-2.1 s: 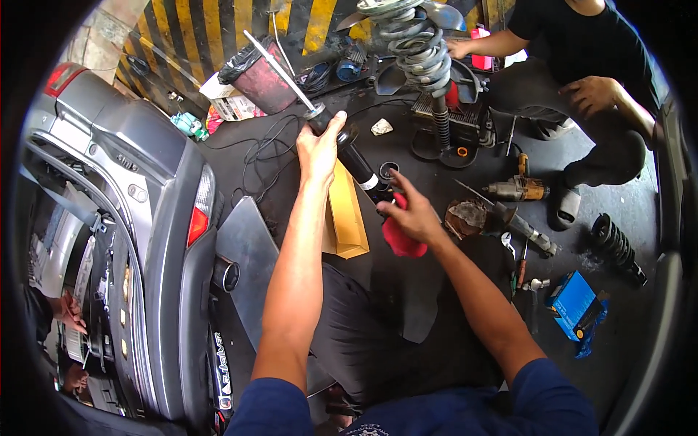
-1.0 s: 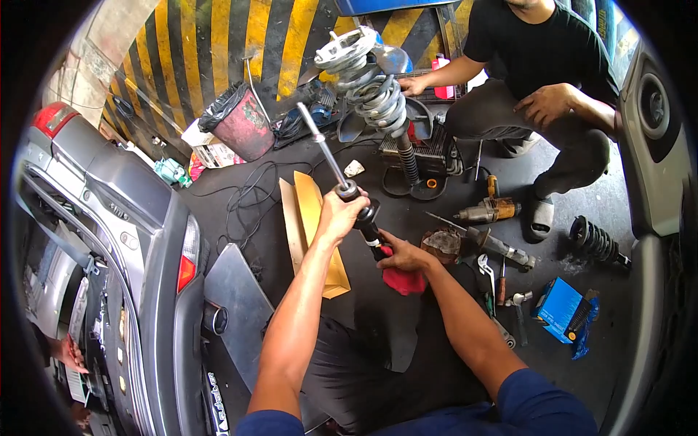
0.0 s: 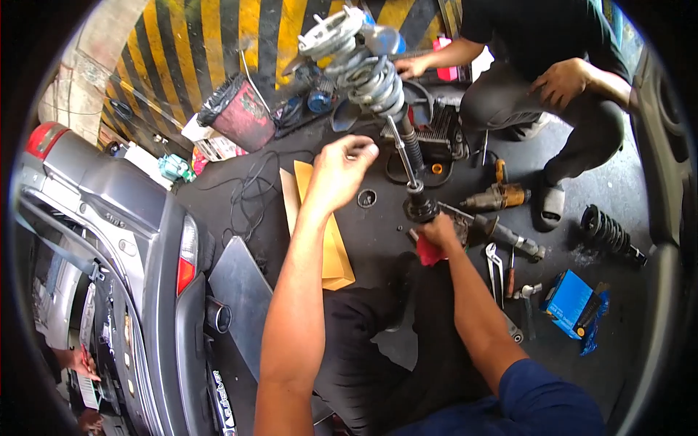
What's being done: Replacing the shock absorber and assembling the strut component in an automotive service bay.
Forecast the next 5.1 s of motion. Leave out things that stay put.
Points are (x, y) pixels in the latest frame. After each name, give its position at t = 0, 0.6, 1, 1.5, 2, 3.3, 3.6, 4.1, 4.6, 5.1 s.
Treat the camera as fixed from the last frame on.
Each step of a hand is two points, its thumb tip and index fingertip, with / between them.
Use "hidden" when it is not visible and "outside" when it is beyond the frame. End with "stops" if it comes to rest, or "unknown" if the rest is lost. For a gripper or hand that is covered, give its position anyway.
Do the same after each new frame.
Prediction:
black shock absorber with chrome rod: (420, 205) (445, 234) (438, 228) (452, 234) (472, 246) (438, 224) (383, 207) (312, 184) (293, 173) (286, 177)
red rag: (430, 251) (449, 272) (447, 271) (451, 273) (467, 283) (453, 267) (414, 252) (354, 237) (386, 133) (367, 188)
left hand: (374, 149)/(369, 144) (382, 112)/(354, 87) (379, 105)/(347, 94) (386, 123)/(389, 125) (393, 122)/(393, 114) (369, 171)/(363, 172) (361, 241)/(362, 205) (336, 190)/(334, 173) (315, 177)/(305, 160) (306, 180)/(300, 171)
right hand: (418, 228)/(425, 218) (438, 252)/(443, 241) (438, 247)/(445, 240) (443, 247)/(447, 241) (461, 258)/(463, 246) (437, 242)/(444, 233) (392, 227)/(396, 217) (330, 215)/(331, 200) (428, 119)/(410, 102) (372, 164)/(377, 154)

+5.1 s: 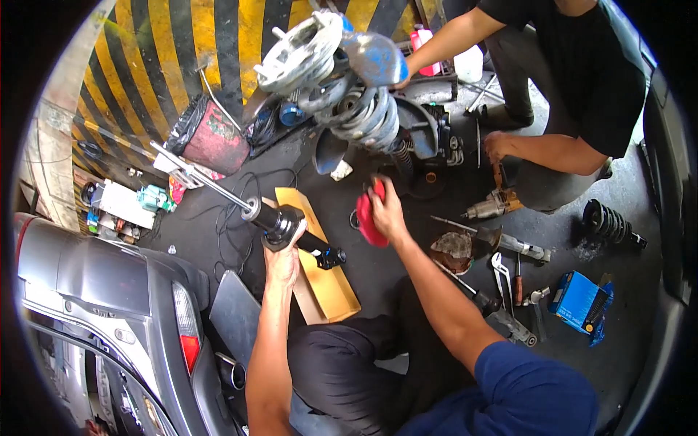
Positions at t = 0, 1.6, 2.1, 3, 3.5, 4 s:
black shock absorber with chrome rod: (279, 225) (304, 202) (291, 211) (273, 224) (281, 216) (282, 220)
red rag: (371, 216) (424, 138) (412, 134) (391, 182) (397, 152) (395, 181)
left hand: (303, 224)/(293, 214) (326, 206)/(312, 191) (315, 211)/(299, 197) (299, 222)/(288, 214) (312, 214)/(299, 208) (301, 221)/(290, 213)
right hand: (373, 188)/(377, 175) (423, 120)/(410, 118) (404, 123)/(397, 121) (419, 138)/(400, 128) (422, 126)/(407, 117) (408, 146)/(392, 151)

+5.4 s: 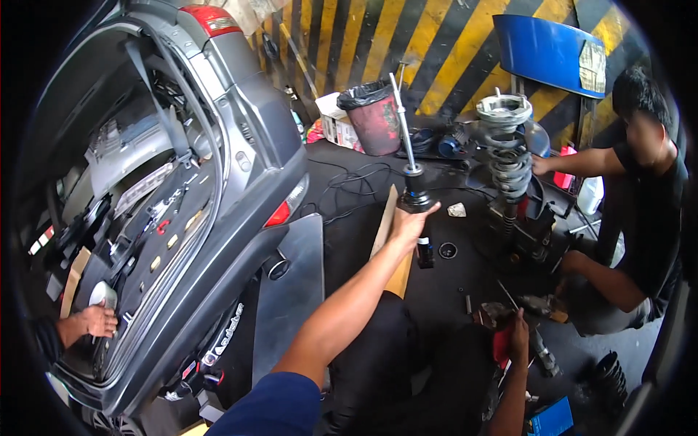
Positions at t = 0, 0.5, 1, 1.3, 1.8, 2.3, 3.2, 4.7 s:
black shock absorber with chrome rod: (416, 196) (411, 195) (395, 205) (369, 208) (402, 190) (423, 191) (418, 191) (396, 185)
red rag: (503, 343) (480, 339) (473, 331) (469, 326) (488, 346) (503, 350) (474, 285) (424, 320)
left hand: (445, 203)/(435, 198) (436, 202)/(419, 194) (420, 214)/(412, 206) (376, 202)/(376, 203) (421, 195)/(415, 189) (442, 196)/(436, 189) (431, 201)/(417, 185) (416, 194)/(409, 188)
right hand: (522, 311)/(507, 318) (484, 312)/(487, 308) (482, 309)/(483, 309) (476, 302)/(475, 302) (491, 322)/(496, 320) (490, 337)/(496, 325) (471, 286)/(476, 271) (414, 340)/(417, 336)

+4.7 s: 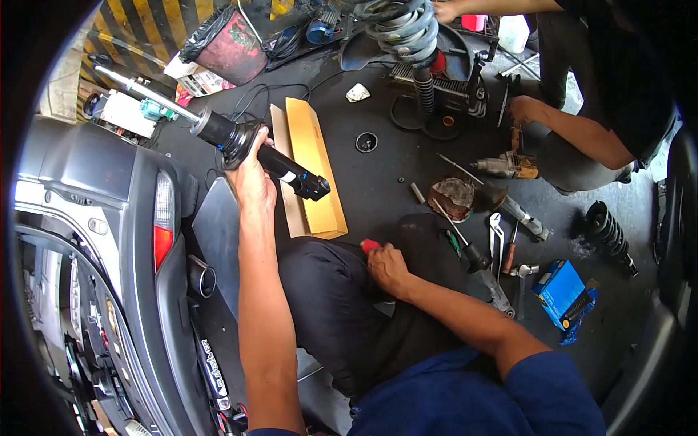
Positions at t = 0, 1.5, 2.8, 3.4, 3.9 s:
black shock absorber with chrome rod: (236, 140) (374, 155) (444, 151) (436, 123) (431, 106)
red rag: (370, 247) (383, 279) stops
left hand: (266, 132)/(254, 129) (333, 168)/(317, 152) (383, 23)/(376, 18) (389, 26)/(381, 23) (392, 33)/(380, 29)
right hand: (374, 268)/(375, 261) (374, 176)/(374, 155) (441, 170)/(449, 159) (427, 143)/(434, 129) (420, 124)/(426, 112)

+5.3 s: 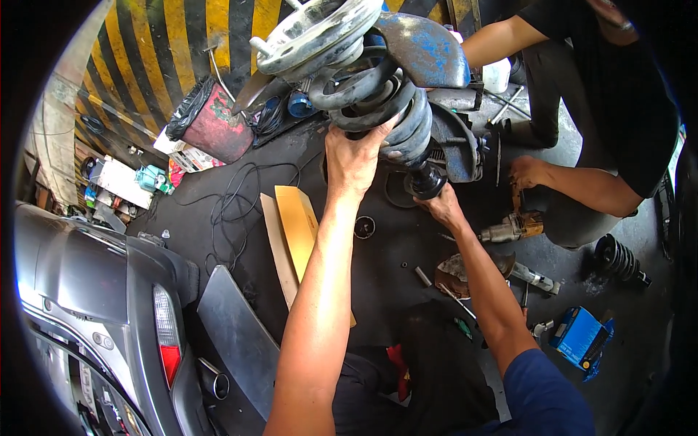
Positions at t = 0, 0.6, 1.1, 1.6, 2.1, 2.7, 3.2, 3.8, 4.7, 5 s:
black shock absorber with chrome rod: (424, 180) (413, 159) (408, 154) (407, 151) (413, 155) (410, 155) (413, 160) (412, 170) stops
left hand: (394, 118)/(380, 102) (391, 108)/(379, 90) (385, 116)/(365, 94) (366, 167)/(378, 174) (380, 145)/(383, 139) (384, 151)/(384, 145) (391, 152)/(391, 146) (400, 160)/(399, 154) stops
right hand: (415, 197)/(418, 179) (401, 178)/(412, 148) (396, 170)/(406, 143) (395, 164)/(402, 149) (394, 171)/(411, 137) (399, 167)/(417, 136) (411, 174)/(415, 164) (517, 124)/(518, 108) (361, 13)/(357, 18) (370, 15)/(329, 29)

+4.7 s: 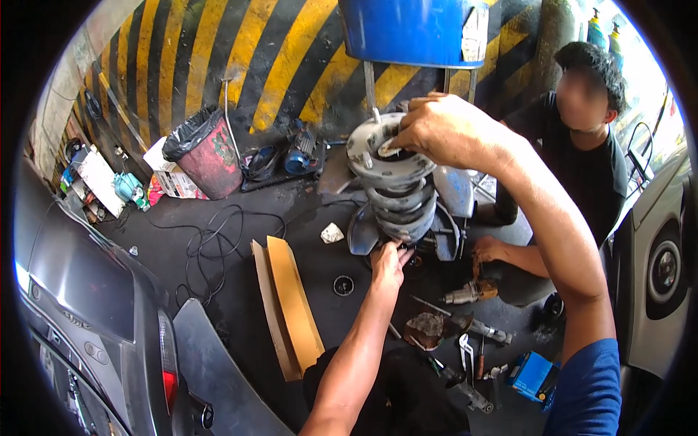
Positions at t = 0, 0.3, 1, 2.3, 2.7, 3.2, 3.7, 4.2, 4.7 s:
small metal nut: (394, 316) (394, 316) (394, 316) (465, 277) (391, 131) (387, 144) (388, 146) (384, 148) (389, 144)
right hand: (419, 141)/(414, 142) (426, 146)/(395, 145) (421, 294)/(422, 293) (469, 278)/(464, 267) (397, 137)/(391, 124) (398, 146)/(390, 137) (386, 148)/(390, 132) (388, 148)/(394, 134) (392, 156)/(388, 140)

